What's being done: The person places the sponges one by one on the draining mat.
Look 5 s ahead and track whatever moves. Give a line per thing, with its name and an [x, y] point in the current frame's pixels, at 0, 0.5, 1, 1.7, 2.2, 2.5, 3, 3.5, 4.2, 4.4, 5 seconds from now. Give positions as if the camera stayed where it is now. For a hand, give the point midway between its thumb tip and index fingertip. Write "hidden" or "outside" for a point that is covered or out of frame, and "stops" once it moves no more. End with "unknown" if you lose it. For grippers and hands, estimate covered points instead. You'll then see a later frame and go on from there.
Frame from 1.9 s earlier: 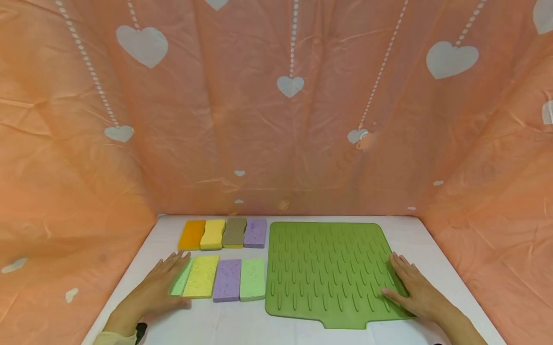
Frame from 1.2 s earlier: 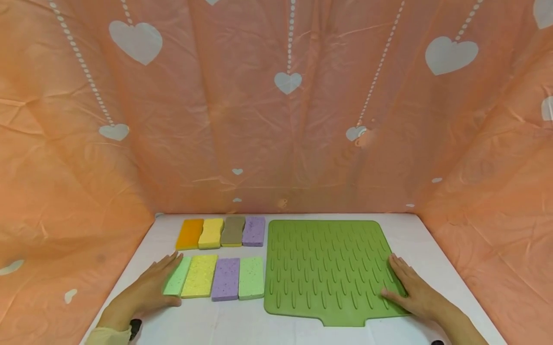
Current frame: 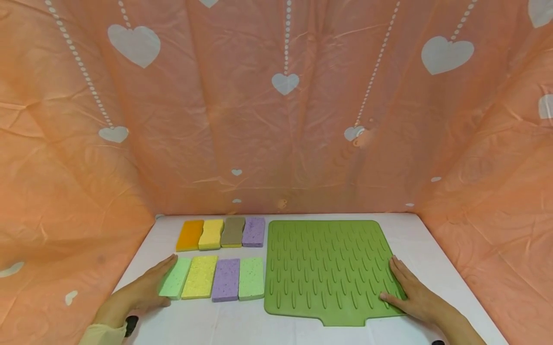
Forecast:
light green sponge: [175, 278] [174, 278] [171, 274] [192, 258] [217, 249] [235, 246] [263, 244] [288, 246] [313, 245] [316, 245] [330, 242]
left hand: [171, 280] [168, 280] [168, 277] [188, 261] [214, 250] [233, 248] [260, 245] [285, 247] [311, 246] [314, 245] [328, 242]

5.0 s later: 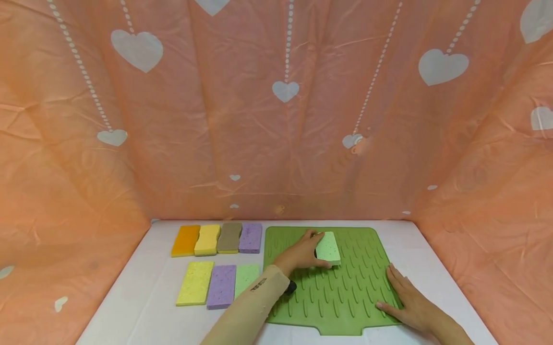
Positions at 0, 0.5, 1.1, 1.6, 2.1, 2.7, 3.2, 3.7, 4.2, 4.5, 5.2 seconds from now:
light green sponge: [327, 248] [333, 251] [334, 251] [340, 247] [346, 247] [347, 244] stops
left hand: [325, 249] [331, 251] [330, 251] [336, 250] [342, 249] [343, 246] [346, 246] [344, 245] [336, 245] [322, 244] [289, 246]

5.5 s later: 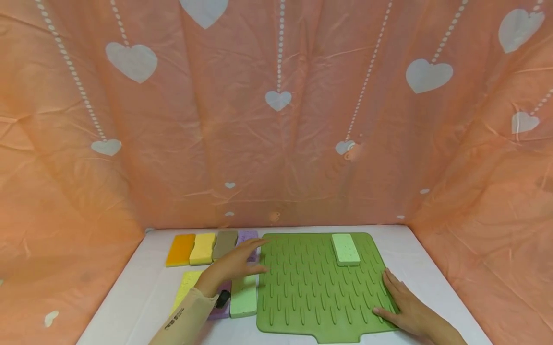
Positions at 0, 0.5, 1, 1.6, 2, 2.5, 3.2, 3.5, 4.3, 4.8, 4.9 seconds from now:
flat yellow sponge: [187, 286] [187, 286] [187, 286] [187, 286] [187, 286] [187, 286] [193, 294] [192, 294] [195, 283] [211, 271] [214, 270]
left hand: [264, 256] [237, 264] [211, 277] [190, 295] [186, 295] [186, 295] [186, 295] [187, 294] [189, 285] [205, 272] [209, 271]

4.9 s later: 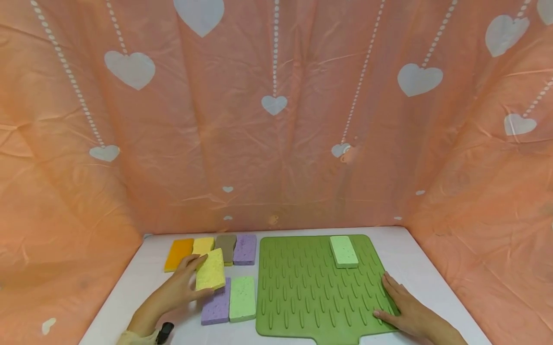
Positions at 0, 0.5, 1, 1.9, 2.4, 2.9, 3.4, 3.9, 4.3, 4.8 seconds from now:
flat yellow sponge: [211, 270] [233, 266] [252, 261] [280, 255] [294, 254] [307, 254] [314, 252] [319, 252] stops
left hand: [208, 275] [229, 268] [249, 263] [277, 257] [292, 256] [304, 255] [311, 253] [317, 253] stops

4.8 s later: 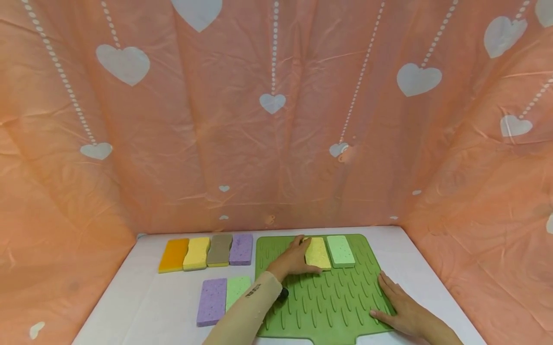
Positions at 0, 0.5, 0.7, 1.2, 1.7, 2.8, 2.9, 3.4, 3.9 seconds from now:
left hand: [313, 253] [301, 250] [292, 247] [268, 246] [245, 249] [191, 249] [187, 250] [174, 254] [168, 256]

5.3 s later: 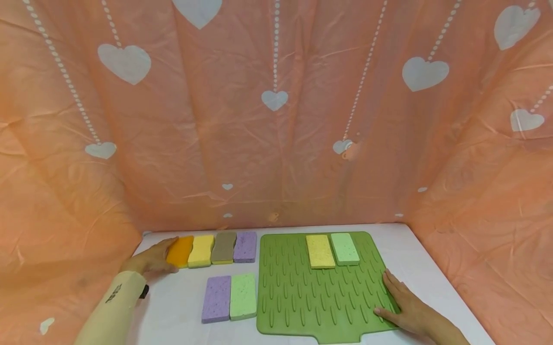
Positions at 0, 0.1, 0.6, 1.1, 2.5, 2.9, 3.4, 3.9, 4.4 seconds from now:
orange sponge: [180, 251] [180, 251] [177, 253] [176, 251] [188, 239] [205, 239] [225, 240] [249, 242] [267, 244]
left hand: [173, 254] [173, 254] [171, 256] [170, 254] [183, 240] [201, 241] [221, 240] [245, 243] [262, 244]

